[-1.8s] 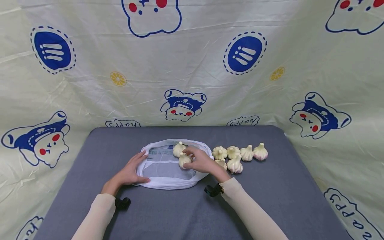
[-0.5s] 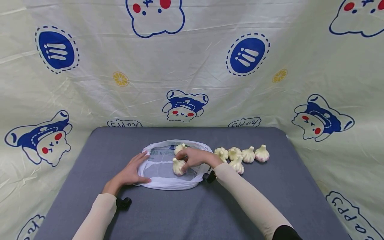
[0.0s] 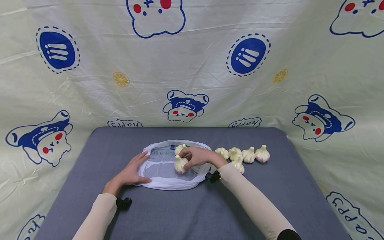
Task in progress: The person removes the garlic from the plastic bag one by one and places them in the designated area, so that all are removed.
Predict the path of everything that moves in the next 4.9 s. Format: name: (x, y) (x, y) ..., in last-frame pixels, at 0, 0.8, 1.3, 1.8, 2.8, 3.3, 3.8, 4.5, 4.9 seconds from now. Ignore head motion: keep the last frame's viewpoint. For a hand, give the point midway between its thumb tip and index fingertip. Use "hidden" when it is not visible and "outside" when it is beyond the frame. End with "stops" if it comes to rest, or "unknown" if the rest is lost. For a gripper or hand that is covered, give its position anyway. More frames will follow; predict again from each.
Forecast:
white garlic bulb: (181, 165) (197, 159) (213, 160) (231, 160) (252, 166) stops
right hand: (188, 163) (204, 156) (220, 157) (239, 159) (260, 163) (259, 165) (258, 166) (257, 166) (261, 162)

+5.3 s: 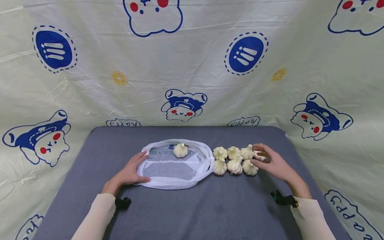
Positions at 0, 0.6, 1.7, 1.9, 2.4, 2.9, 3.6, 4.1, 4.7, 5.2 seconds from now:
white garlic bulb: (181, 151) (181, 151) (181, 151) (181, 151) (178, 151) (172, 157) (171, 158) (171, 158) (171, 156) (176, 154)
right hand: (257, 151) (231, 145) (195, 146) (193, 146) (185, 148) (179, 154) (180, 156) (180, 157) (181, 154) (186, 152)

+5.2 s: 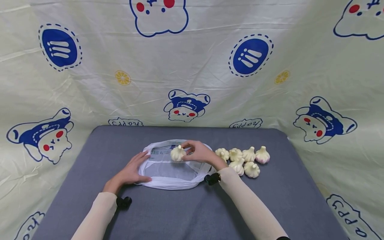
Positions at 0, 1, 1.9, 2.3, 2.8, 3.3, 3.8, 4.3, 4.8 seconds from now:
white garlic bulb: (178, 155) (201, 155) (225, 154) (233, 153) (242, 153) (254, 155) (264, 160) (268, 166) (269, 169)
right hand: (188, 153) (211, 155) (236, 153) (243, 153) (252, 152) (263, 155) (273, 160) (277, 165) (277, 168)

